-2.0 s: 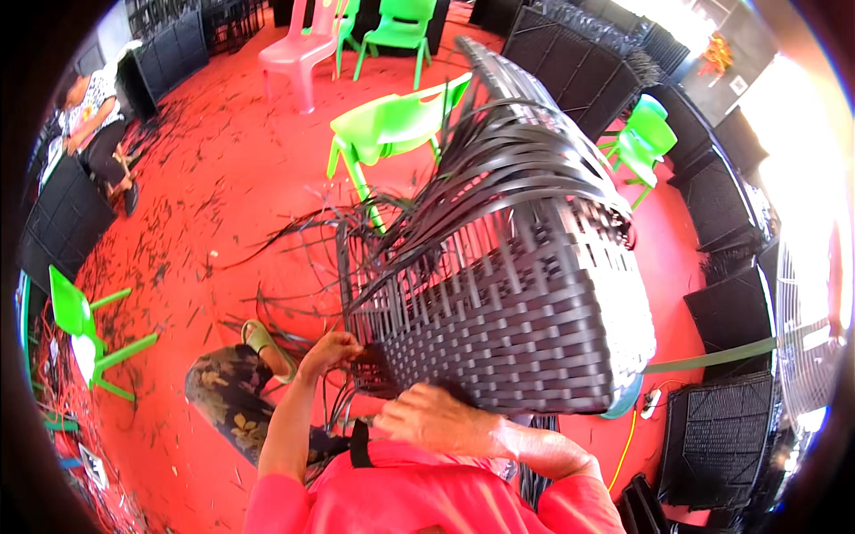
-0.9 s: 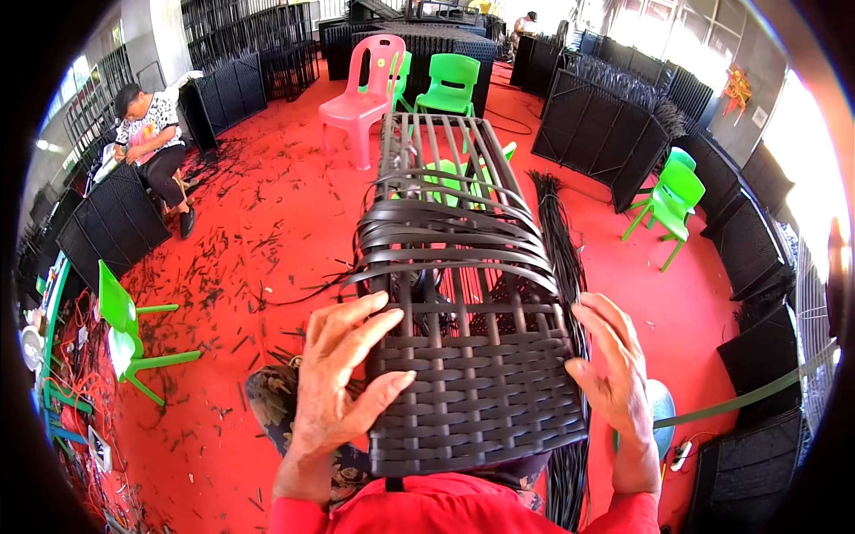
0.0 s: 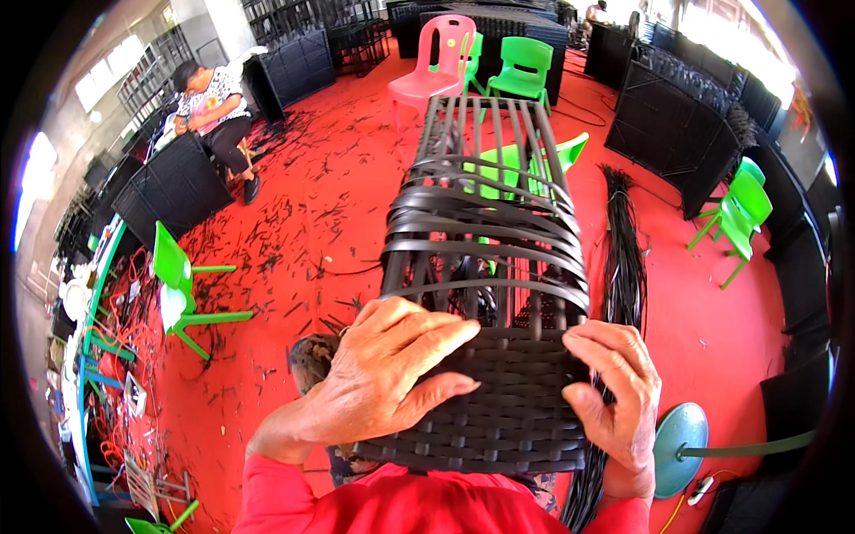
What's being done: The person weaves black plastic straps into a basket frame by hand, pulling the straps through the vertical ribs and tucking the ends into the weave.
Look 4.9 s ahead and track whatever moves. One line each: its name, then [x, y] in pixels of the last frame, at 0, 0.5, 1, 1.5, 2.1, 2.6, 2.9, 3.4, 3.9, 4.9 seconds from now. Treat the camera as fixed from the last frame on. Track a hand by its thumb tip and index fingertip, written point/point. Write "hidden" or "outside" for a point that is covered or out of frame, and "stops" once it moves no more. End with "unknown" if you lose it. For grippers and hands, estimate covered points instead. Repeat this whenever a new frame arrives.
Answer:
black woven basket frame: [484, 287] [462, 299] [496, 300] [501, 311] [500, 304] [433, 288] [457, 272] [484, 272] [519, 276] [454, 284]
black plastic strap: [484, 283] [484, 283] [484, 283] [484, 283] [484, 283] [484, 283] [484, 283] [484, 283] [495, 289] [340, 282]
left hand: [471, 387]/[465, 330] [400, 390]/[399, 331] [482, 431]/[483, 343] [451, 384]/[460, 353] [441, 380]/[454, 344] [371, 347]/[379, 302] [384, 355]/[375, 307] [402, 357]/[399, 332] [466, 309]/[501, 272] [170, 249]/[172, 245]
right hand: [551, 392]/[571, 335] [593, 390]/[595, 341] [653, 380]/[647, 338] [671, 378]/[664, 335] [628, 383]/[623, 332] [534, 370]/[526, 323] [579, 368]/[567, 341] [549, 373]/[549, 334] [535, 342]/[545, 312] [587, 350]/[584, 338]

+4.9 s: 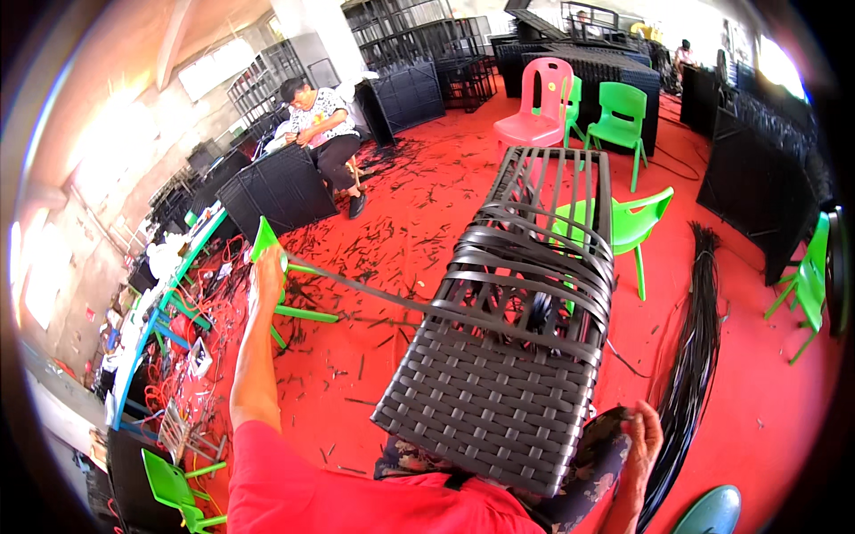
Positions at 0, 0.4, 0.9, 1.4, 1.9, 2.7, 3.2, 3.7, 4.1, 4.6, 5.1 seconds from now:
black woven basket frame: [521, 314] [521, 314] [521, 314] [521, 314] [521, 314] [553, 324] [545, 323] [553, 290] [534, 315] [533, 316] [530, 321]
black plastic strap: [427, 310] [705, 331] [702, 329] [637, 358] [638, 372] [640, 380] [604, 397] [530, 317] [621, 364] [604, 361] [606, 360]
left hand: [275, 247]/[278, 245] [535, 206]/[532, 191] [642, 284]/[643, 263] [460, 206]/[475, 192] [612, 316]/[640, 299] [564, 352]/[589, 338] [545, 338]/[561, 315] [537, 362]/[549, 346] [561, 365]/[572, 334] [564, 359]/[577, 337] [576, 348]/[575, 339]
right hand: [639, 412]/[638, 400] [749, 252]/[698, 227] [720, 365]/[716, 358] [708, 451]/[707, 455] [681, 373]/[693, 325] [691, 373]/[689, 365] [629, 418]/[628, 418] [587, 335]/[587, 330] [651, 376]/[662, 382] [626, 366]/[636, 369] [623, 347]/[634, 337]

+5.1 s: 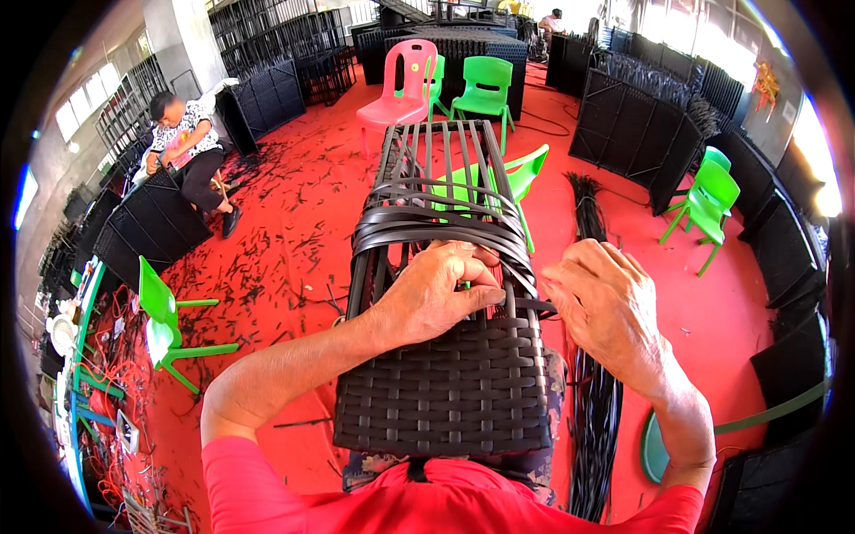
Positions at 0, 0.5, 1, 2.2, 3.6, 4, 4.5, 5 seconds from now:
black woven basket frame: [444, 287] [444, 288] [444, 291] [435, 283] [395, 278] stops
black plastic strap: [530, 304] [471, 294] [473, 295] [422, 297] [353, 312] [394, 309] [390, 307] [378, 304]
left hand: [500, 300]/[495, 293] [446, 311]/[442, 294] [441, 314]/[448, 297] [399, 299]/[404, 291] [315, 315]/[323, 329] [352, 322]/[352, 302] [369, 327]/[366, 298] [348, 297]/[356, 319]
right hand: [547, 286]/[554, 275] [488, 291]/[500, 305] [492, 287]/[512, 296] [433, 297]/[451, 298] [381, 283]/[378, 280] [401, 296]/[405, 279] [401, 298]/[408, 284] [415, 329]/[403, 304]

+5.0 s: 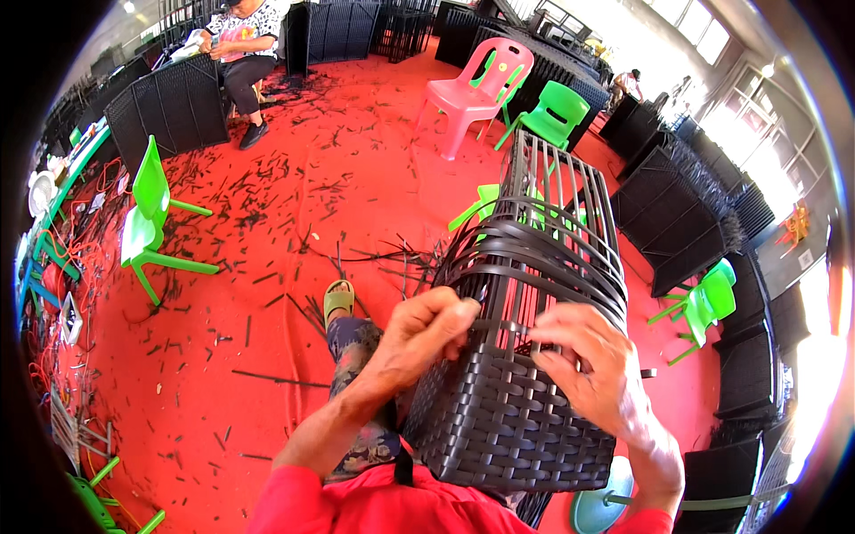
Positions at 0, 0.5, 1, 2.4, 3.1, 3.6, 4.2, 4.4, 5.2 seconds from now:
black woven basket frame: [528, 307] [566, 329] [604, 349] [608, 361] [606, 356] [598, 355] [575, 352] [574, 352] [558, 354]
black plastic strap: [501, 326] [531, 337] [605, 361] [622, 362] [639, 358] [613, 373] [599, 370] [596, 377] [553, 384]
left hand: [460, 303]/[453, 328] [487, 336]/[490, 375] [586, 362]/[573, 387] [613, 357]/[604, 375] [627, 373]/[636, 364] [591, 383]/[582, 392] [581, 371]/[592, 369] [587, 383]/[598, 379] [543, 380]/[542, 390]
right hand: [538, 366]/[541, 340] [597, 464]/[603, 440] [739, 265]/[719, 244] [634, 366]/[636, 370] [655, 368]/[655, 361] [647, 370]/[645, 355] [614, 377]/[616, 363] [607, 374]/[607, 364] [566, 387]/[567, 382]

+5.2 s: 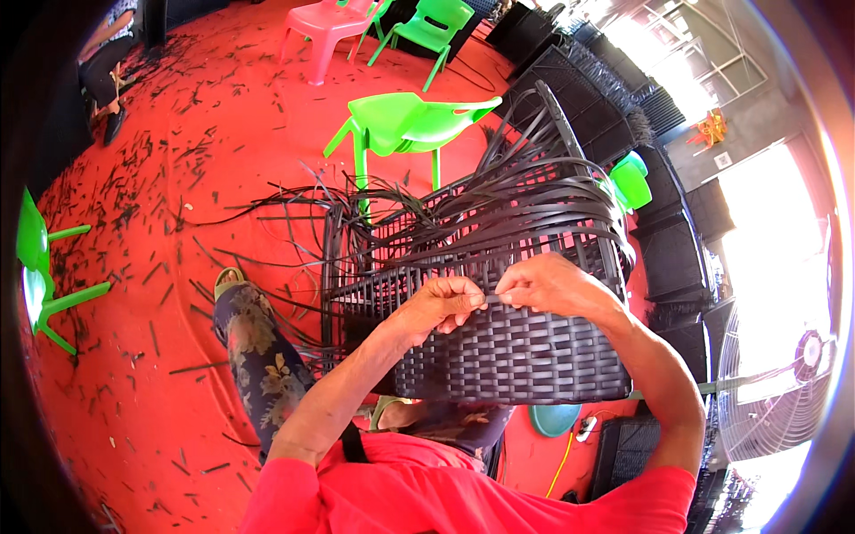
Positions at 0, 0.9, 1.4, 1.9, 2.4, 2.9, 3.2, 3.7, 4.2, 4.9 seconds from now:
black woven basket frame: [488, 260] [478, 271] [469, 278] [473, 281] [468, 283] [467, 284] [468, 279] [466, 280] [458, 289] [465, 283]
black plastic strap: [492, 298] [494, 311] [461, 302] [480, 302] [450, 316] [453, 305] [456, 298] [441, 302] [406, 315] [427, 303]
left hand: [480, 295]/[480, 307] [466, 317]/[465, 324] [441, 297]/[451, 308] [476, 314]/[488, 306] [432, 319]/[430, 325] [438, 309]/[450, 302] [448, 315]/[463, 302] [434, 311]/[436, 316] [395, 308]/[398, 314] [415, 302]/[414, 310]
right hand: [509, 297]/[507, 292] [508, 278]/[501, 264] [475, 301]/[473, 296] [493, 306]/[488, 295] [475, 299]/[468, 297] [458, 309]/[462, 309] [470, 304]/[482, 307] [458, 297]/[461, 301] [412, 315]/[419, 317] [445, 305]/[448, 293]

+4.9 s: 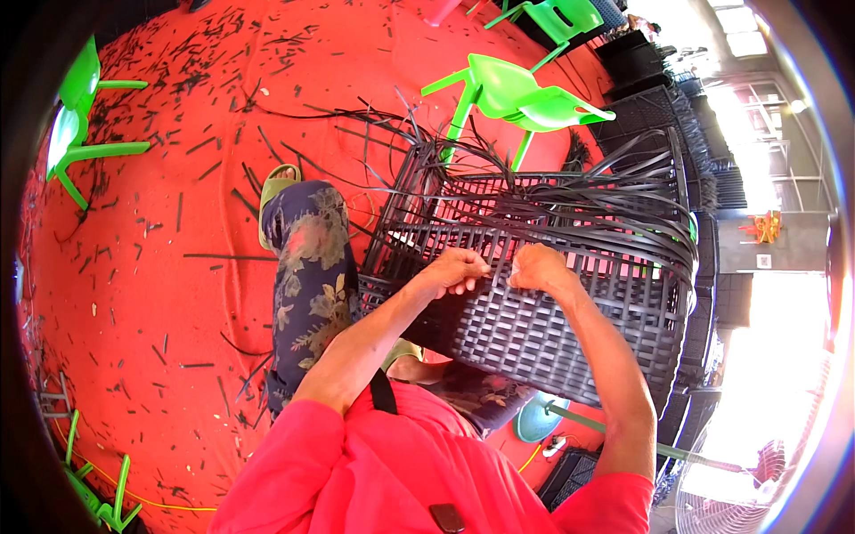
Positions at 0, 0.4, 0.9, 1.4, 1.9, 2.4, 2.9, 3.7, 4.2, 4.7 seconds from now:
black woven basket frame: [541, 267] [538, 264] [534, 264] [535, 268] [535, 268] [534, 265] [536, 265] [537, 264] [539, 263] [564, 276]
black plastic strap: [498, 271] [475, 264] [476, 260] [478, 266] [463, 269] [455, 258] [458, 265] [456, 267] [449, 263] [408, 259]
left hand: [486, 266]/[482, 273] [464, 261]/[461, 267] [463, 256]/[469, 262] [470, 275]/[478, 271] [446, 261]/[442, 267] [446, 251]/[447, 259] [449, 263]/[454, 267] [451, 270]/[460, 270] [445, 261]/[444, 267] [383, 247]/[383, 251]
right hand: [517, 280]/[520, 270] [490, 265]/[492, 269] [484, 268]/[494, 275] [488, 271]/[496, 273] [481, 248]/[482, 252] [460, 262]/[467, 270] [468, 268]/[475, 274] [469, 269]/[473, 275] [448, 277]/[454, 254] [627, 406]/[664, 374]

